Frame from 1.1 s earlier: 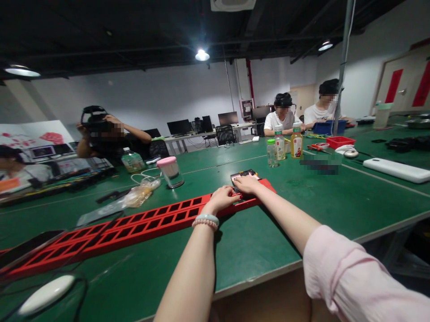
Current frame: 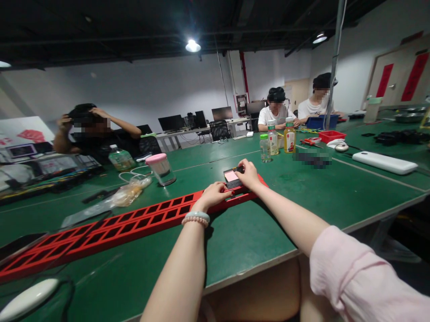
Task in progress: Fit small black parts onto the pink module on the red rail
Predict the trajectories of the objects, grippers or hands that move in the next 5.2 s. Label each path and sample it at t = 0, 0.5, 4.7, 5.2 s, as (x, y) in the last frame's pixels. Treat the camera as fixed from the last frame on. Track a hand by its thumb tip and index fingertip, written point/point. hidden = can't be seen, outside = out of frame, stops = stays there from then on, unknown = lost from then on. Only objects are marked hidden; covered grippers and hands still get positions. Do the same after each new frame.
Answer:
small black plastic part: (240, 169) (230, 186) stops
left hand: (233, 193)/(227, 194) (233, 192)/(229, 193) (224, 167)/(223, 154) (231, 192)/(223, 182)
right hand: (238, 173)/(238, 167) (235, 186)/(234, 186) (240, 195)/(235, 188) (238, 200)/(234, 191)

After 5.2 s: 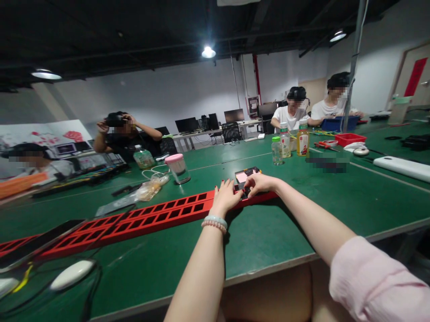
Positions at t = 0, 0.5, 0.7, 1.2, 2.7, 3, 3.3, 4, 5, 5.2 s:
small black plastic part: hidden hidden hidden hidden (247, 172) (247, 172) (246, 174) (246, 179) (253, 181) (254, 182)
right hand: (249, 200)/(245, 191) (248, 201)/(245, 193) (248, 201)/(245, 192) (247, 202)/(246, 194) (248, 183)/(246, 184) (254, 171)/(253, 172) (243, 171)/(242, 167) (246, 179)/(243, 176) (249, 189)/(247, 177) (251, 191)/(247, 179)

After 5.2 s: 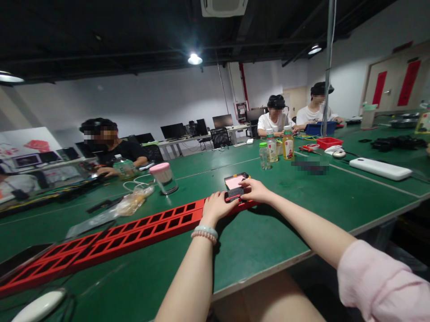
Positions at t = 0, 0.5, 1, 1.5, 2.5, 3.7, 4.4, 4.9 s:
small black plastic part: (245, 190) (241, 197) (241, 198) (240, 200) (241, 201) hidden hidden hidden
right hand: (242, 198)/(238, 186) (244, 203)/(236, 193) (244, 204)/(237, 195) (244, 204)/(238, 197) (244, 206)/(239, 205) unknown

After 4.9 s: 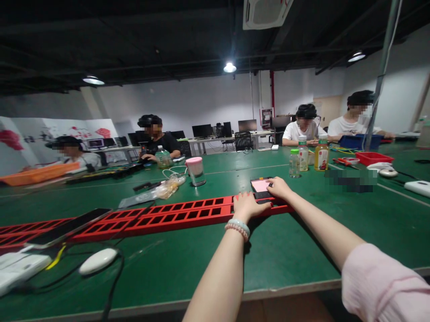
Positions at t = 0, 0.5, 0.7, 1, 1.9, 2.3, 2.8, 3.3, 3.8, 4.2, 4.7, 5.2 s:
small black plastic part: (271, 185) (273, 182) (274, 178) (276, 179) (276, 192) (275, 194) (275, 195) (274, 195) (275, 196) (275, 196) hidden hidden
right hand: (269, 186)/(266, 181) (274, 185)/(271, 185) (274, 181)/(273, 180) (275, 182)/(275, 181) (275, 197)/(274, 192) (275, 199)/(273, 193) (275, 199)/(273, 194) (275, 200)/(272, 194) (275, 204)/(270, 194) (275, 203)/(269, 194) (275, 203)/(269, 196) (274, 203)/(272, 198)

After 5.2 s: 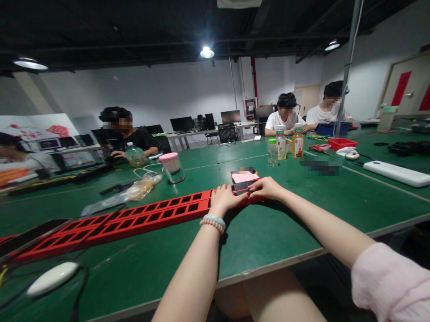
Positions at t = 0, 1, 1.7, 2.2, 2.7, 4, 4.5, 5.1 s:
left hand: (249, 194)/(233, 188) (250, 194)/(233, 189) (251, 194)/(235, 190) (253, 193)/(236, 185) (255, 194)/(238, 186) stops
right hand: (250, 197)/(249, 192) (251, 197)/(249, 195) (253, 196)/(249, 199) (258, 175)/(251, 168) (255, 176)/(251, 173) (259, 194)/(254, 185) (258, 195)/(253, 186) (257, 195)/(253, 191)

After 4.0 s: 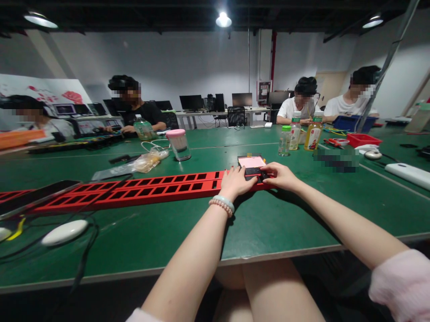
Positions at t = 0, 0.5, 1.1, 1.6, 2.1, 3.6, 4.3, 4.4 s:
bunch of small black parts: hidden hidden hidden hidden hidden (239, 171) (241, 160) (241, 159)
left hand: (257, 178)/(246, 169) (259, 178)/(246, 170) (259, 179)/(246, 170) (260, 179)/(245, 170) (261, 180)/(246, 172) (245, 192)/(235, 166) stops
right hand: (264, 182)/(260, 172) (262, 182)/(259, 173) (262, 182)/(258, 178) (262, 182)/(258, 180) (262, 183)/(258, 181) (234, 171)/(244, 170) (238, 163)/(245, 160) (240, 170)/(247, 165)

